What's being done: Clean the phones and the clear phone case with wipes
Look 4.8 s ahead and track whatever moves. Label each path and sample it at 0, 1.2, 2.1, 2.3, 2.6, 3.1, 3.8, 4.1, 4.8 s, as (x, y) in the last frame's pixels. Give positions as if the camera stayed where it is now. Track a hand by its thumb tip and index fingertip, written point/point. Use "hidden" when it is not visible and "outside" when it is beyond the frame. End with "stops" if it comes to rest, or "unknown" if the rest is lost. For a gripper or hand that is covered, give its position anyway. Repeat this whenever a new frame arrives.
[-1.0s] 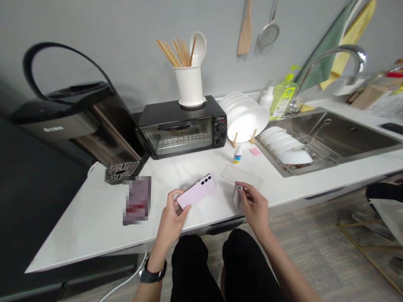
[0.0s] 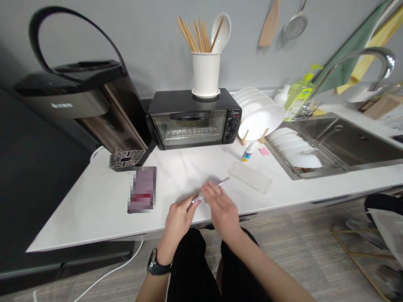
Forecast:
small whitish wipe: (203, 192) (189, 208) (221, 187) (190, 205) (223, 188) (222, 188) (194, 203) (224, 186) (192, 201)
left hand: (195, 202)/(200, 201) (191, 204)/(197, 208) (198, 201)/(202, 197) (193, 202)/(196, 208) (199, 201)/(202, 197) (198, 201)/(202, 197) (195, 202)/(197, 207) (199, 201)/(202, 198) (195, 201)/(196, 206)
right hand: (216, 201)/(202, 187) (203, 212)/(189, 195) (213, 200)/(217, 180) (188, 221)/(191, 194) (210, 202)/(215, 181) (208, 205)/(216, 181) (187, 217)/(196, 191) (210, 200)/(217, 183) (187, 215)/(195, 191)

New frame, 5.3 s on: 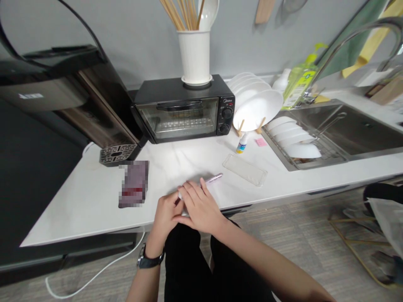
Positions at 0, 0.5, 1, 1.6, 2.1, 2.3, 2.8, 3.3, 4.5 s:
small whitish wipe: (181, 195) (190, 192) (215, 178) (183, 194) (189, 191) (183, 194) (180, 198) (177, 196) (213, 179)
left hand: (186, 196)/(186, 202) (188, 195)/(188, 199) (188, 195)/(192, 194) (186, 196)/(189, 199) (187, 195)/(191, 196) (189, 194)/(192, 194) (187, 195)/(190, 200) (186, 195)/(190, 200) (187, 195)/(192, 192)
right hand: (177, 213)/(183, 185) (185, 205)/(191, 181) (195, 193)/(204, 176) (179, 210)/(186, 184) (186, 203)/(190, 181) (189, 203)/(195, 178) (184, 207)/(190, 179) (185, 208)/(193, 179) (192, 197)/(201, 174)

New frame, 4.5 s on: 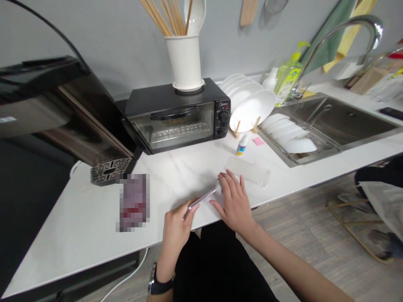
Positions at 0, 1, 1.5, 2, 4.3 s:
lilac smartphone: (204, 198) (203, 195) (214, 191) stops
small whitish wipe: (219, 186) (224, 191) (209, 205) (207, 209) (204, 198)
left hand: (193, 207)/(198, 202) (201, 196)/(199, 194) (208, 196)/(211, 208) (206, 196)/(212, 197) (205, 194)/(211, 200)
right hand: (200, 209)/(206, 183) (221, 191)/(212, 185) (216, 199)/(201, 191) (214, 201)/(197, 195) (216, 199)/(202, 193)

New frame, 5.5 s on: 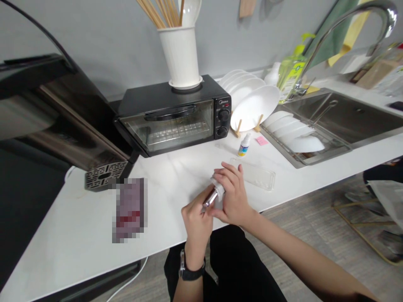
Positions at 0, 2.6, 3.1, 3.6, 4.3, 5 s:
lilac smartphone: (213, 195) hidden (214, 201) (215, 200) (219, 196) (224, 199)
small whitish wipe: (219, 188) (203, 196) (217, 197) (228, 193) (232, 185) (227, 189)
right hand: (200, 229)/(205, 185) (191, 238)/(185, 218) (215, 208)/(204, 194) (223, 208)/(211, 188) (238, 190)/(230, 186) (210, 222)/(196, 212)

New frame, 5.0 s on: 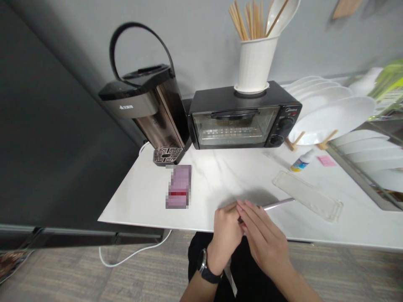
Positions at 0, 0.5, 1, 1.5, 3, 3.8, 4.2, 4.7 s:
lilac smartphone: (268, 208) (264, 210) (264, 213) (263, 206) (258, 210) (256, 207) (258, 207) (260, 205)
small whitish wipe: (277, 198) (271, 198) (279, 199) hidden (278, 194) (274, 193) (267, 194) (261, 198)
left hand: (243, 214)/(249, 219) (250, 214)/(257, 210) (253, 216)/(258, 213) (238, 213)/(245, 223) (253, 213)/(257, 211) (253, 211)/(254, 210) (250, 211)/(254, 213) (249, 211)/(252, 214)
right hand: (252, 223)/(245, 207) (275, 216)/(265, 199) (274, 219)/(272, 201) (258, 230)/(240, 214) (256, 223)/(277, 198) (277, 220)/(274, 197) (251, 226)/(266, 202) (271, 226)/(265, 203)

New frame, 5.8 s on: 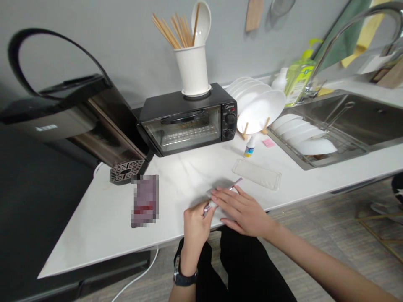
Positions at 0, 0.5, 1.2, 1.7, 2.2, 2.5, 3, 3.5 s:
lilac smartphone: (222, 195) (221, 195) (215, 197) (218, 185) (217, 183) (218, 183) (220, 179) (217, 184)
small whitish wipe: (213, 199) (236, 175) (228, 183) (224, 177) (220, 168) (221, 168) (212, 178) (219, 168)
left hand: (211, 205)/(215, 209) (216, 203)/(217, 203) (214, 201)/(214, 198) (221, 188)/(219, 187) (220, 186)/(220, 194) (220, 187)/(219, 195) (218, 189)/(219, 201) (219, 186)/(220, 193)
right hand: (222, 218)/(212, 196) (228, 199)/(244, 176) (226, 210)/(230, 182) (233, 193)/(231, 176) (223, 199)/(218, 176) (219, 202)/(218, 174) (215, 202)/(209, 180) (219, 194)/(222, 168)

